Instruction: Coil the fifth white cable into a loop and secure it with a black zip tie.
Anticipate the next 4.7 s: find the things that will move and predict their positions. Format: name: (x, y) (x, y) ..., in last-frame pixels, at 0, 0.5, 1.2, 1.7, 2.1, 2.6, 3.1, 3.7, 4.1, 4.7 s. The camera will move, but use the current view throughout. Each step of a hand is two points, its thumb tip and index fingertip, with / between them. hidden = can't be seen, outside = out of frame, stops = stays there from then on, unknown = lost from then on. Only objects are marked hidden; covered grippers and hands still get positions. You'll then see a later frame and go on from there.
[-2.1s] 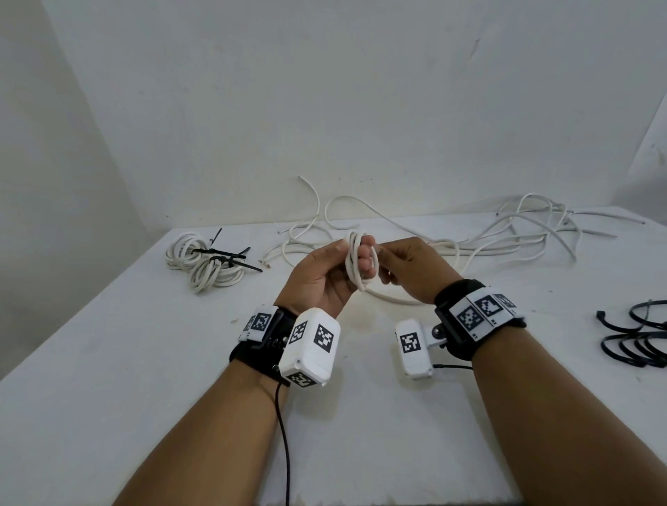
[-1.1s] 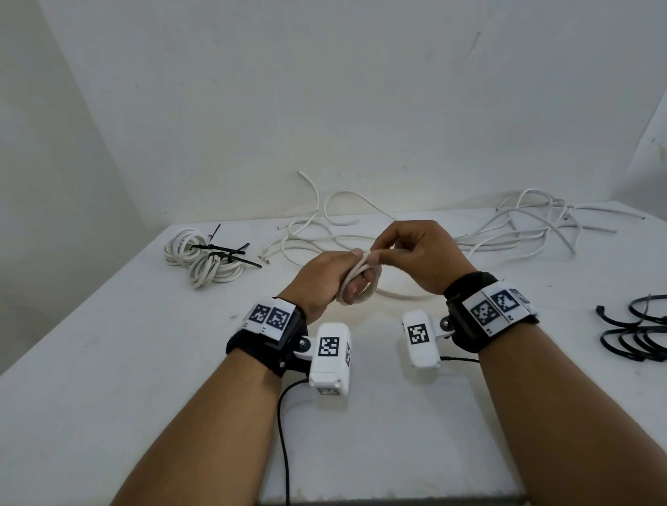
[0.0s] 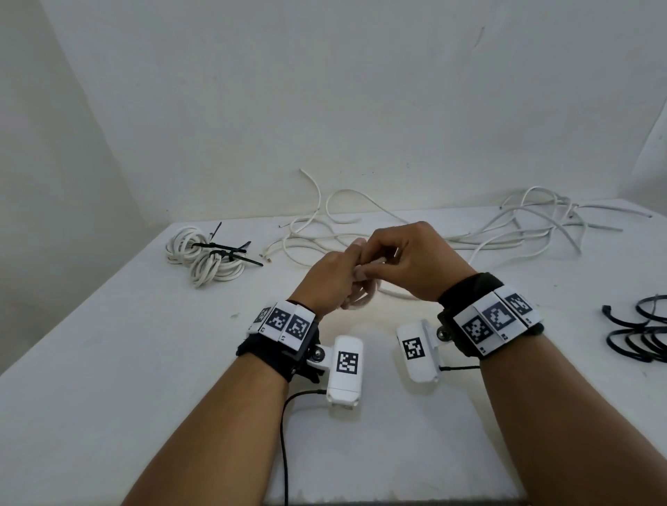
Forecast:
white cable: (362, 289) (353, 278) (370, 257) (453, 267) (478, 283) (399, 275) (344, 288) (348, 290) (363, 300) (354, 279)
black zip tie: hidden hidden hidden hidden hidden (521, 218) (392, 240) (386, 273) (364, 290) (349, 274)
left hand: (359, 239)/(363, 287) (347, 246)/(350, 273) (358, 215)/(370, 234) (448, 233)/(436, 243) (475, 249)/(471, 253) (401, 243)/(381, 252) (342, 257)/(319, 267) (348, 256)/(327, 264) (362, 262)/(353, 272) (347, 244)/(359, 252)
right hand: (359, 276)/(366, 271) (355, 269)/(347, 239) (380, 229)/(377, 237) (504, 260)/(520, 274) (606, 321)/(641, 319) (528, 224)/(529, 228) (403, 240)/(394, 240) (405, 260)/(388, 265) (378, 253)/(369, 255) (376, 271)/(371, 254)

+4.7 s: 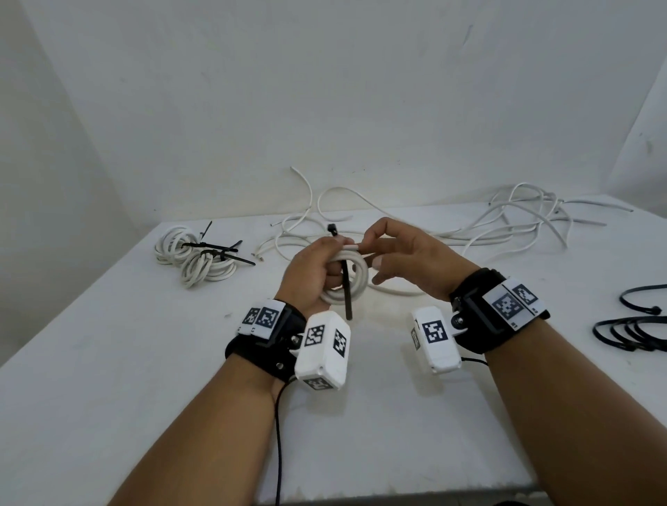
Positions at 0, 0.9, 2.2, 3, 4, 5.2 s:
white cable: (349, 276) (358, 296) (353, 295) (349, 289) (365, 303) (167, 262)
black zip tie: (344, 271) (364, 257) (361, 266) (356, 262) (377, 258) (173, 239)
left hand: (341, 241)/(353, 250) (357, 257)/(368, 266) (353, 251)/(361, 260) (350, 250)/(361, 261) (366, 254)/(384, 265) (178, 256)/(171, 251)
right hand: (371, 268)/(365, 251) (361, 251)/(360, 255) (362, 253)/(359, 271) (356, 257)/(350, 273) (372, 234)/(372, 253) (280, 345)/(319, 293)

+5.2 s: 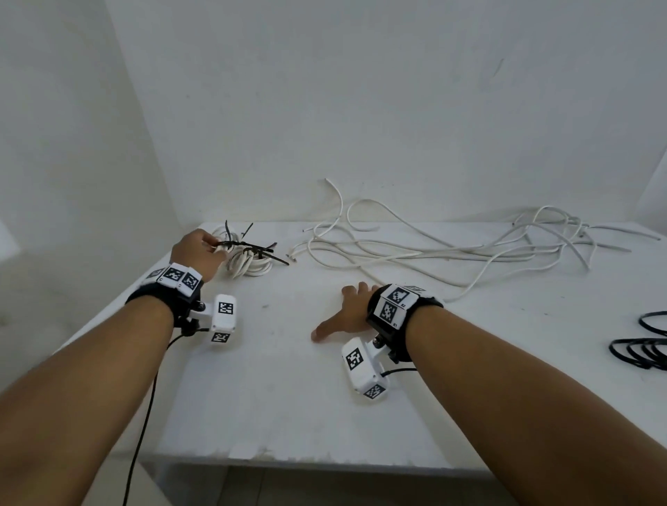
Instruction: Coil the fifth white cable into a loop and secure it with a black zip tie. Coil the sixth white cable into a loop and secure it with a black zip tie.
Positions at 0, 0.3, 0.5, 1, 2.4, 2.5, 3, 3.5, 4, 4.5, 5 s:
white cable: (336, 222) (336, 222) (336, 222) (336, 222) (391, 212) (392, 207) (381, 200) (377, 224) (376, 215) (345, 269) (364, 262)
black zip tie: (227, 235) (236, 257) (236, 259) (226, 254) (233, 252) stops
left hand: (226, 251)/(220, 246) (231, 261)/(231, 255) (231, 264)/(231, 256) (211, 256)/(232, 252) (348, 194)/(346, 199) (359, 191)/(356, 196) (362, 218)/(363, 230) (364, 222)/(363, 248) (346, 227)/(348, 243) (341, 244)/(351, 250) (363, 256)/(373, 274)
right hand: (311, 335)/(347, 294) (314, 338)/(346, 288) (314, 339)/(346, 288) (326, 342)/(345, 288) (335, 321)/(346, 292) (350, 269)/(354, 268) (394, 189)/(401, 197) (379, 228)/(372, 215) (398, 216)/(391, 225) (352, 279)/(355, 287) (375, 254)/(375, 250)

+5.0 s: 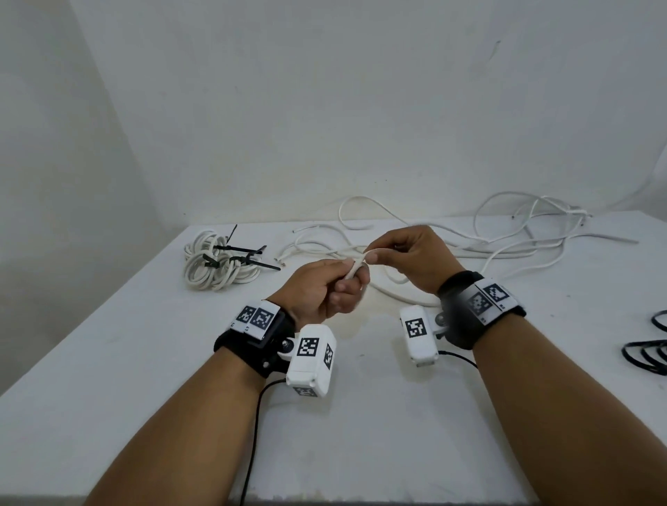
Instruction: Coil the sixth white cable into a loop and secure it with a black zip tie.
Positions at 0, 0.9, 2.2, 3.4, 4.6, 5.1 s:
white cable: (355, 267) (339, 254) (336, 254) (367, 272) (364, 279) (340, 256)
left hand: (354, 262)/(365, 282) (332, 233)/(344, 229) (328, 235)/(350, 228) (349, 243)/(361, 256) (363, 249)/(377, 291) (333, 231)/(360, 229)
right hand: (367, 259)/(367, 254) (350, 277)/(367, 297) (351, 277)/(349, 300) (370, 244)/(394, 280) (366, 257)/(374, 257) (353, 269)/(359, 300)

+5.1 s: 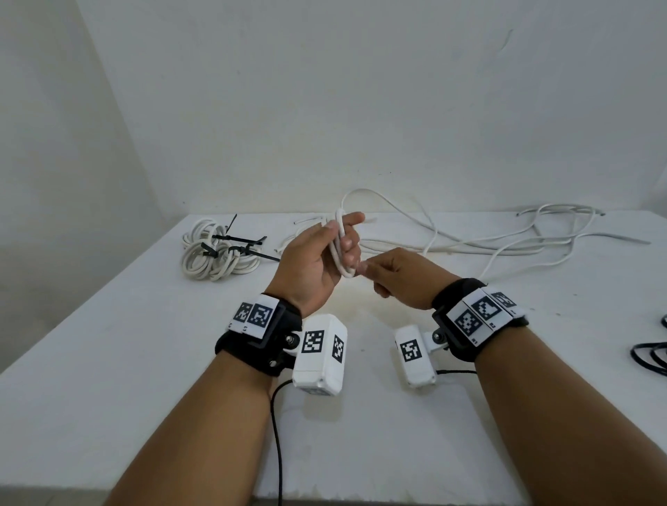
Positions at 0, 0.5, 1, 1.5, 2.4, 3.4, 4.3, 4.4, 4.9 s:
white cable: (342, 247) (346, 262) (370, 275) (361, 250) (332, 232) (354, 254) (344, 265) (339, 259) (353, 280)
left hand: (335, 222)/(363, 220) (351, 237)/(350, 260) (372, 239)/(382, 283) (348, 223)/(380, 228) (343, 231)/(346, 246) (339, 221)/(344, 246) (327, 223)/(336, 237) (319, 220)/(327, 234) (350, 237)/(351, 254)
right hand: (355, 262)/(361, 293) (352, 298)/(348, 305) (371, 252)/(377, 251) (380, 233)/(387, 264) (355, 299)/(341, 298) (374, 238)/(353, 237) (353, 250)/(342, 235) (347, 255)/(351, 246) (361, 265)/(369, 267)

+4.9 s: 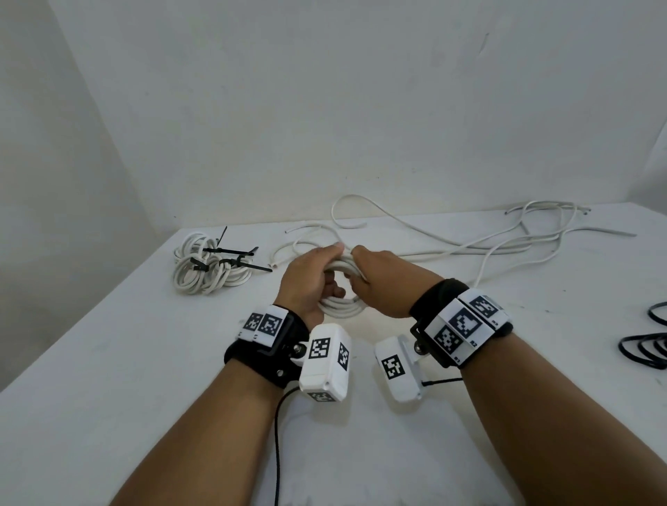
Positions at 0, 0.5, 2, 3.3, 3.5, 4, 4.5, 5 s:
white cable: (342, 288) (373, 292) (457, 281) (354, 306) (352, 304) (340, 291) (350, 292) (345, 295)
black zip tie: hidden hidden (521, 246) (365, 300) (359, 283) (332, 286) (353, 259) (342, 272)
left hand: (337, 245)/(339, 262) (367, 258)/(385, 275) (445, 241)/(435, 259) (354, 271)/(363, 271) (350, 269)/(358, 267) (333, 254)/(331, 261) (338, 255)/(336, 263) (331, 257)/(329, 268)
right hand: (350, 272)/(357, 274) (400, 277)/(397, 276) (546, 246)/(549, 264) (368, 282)/(364, 272) (373, 291)/(364, 270) (346, 302)/(337, 278) (363, 242)/(353, 245) (349, 263)/(351, 266)

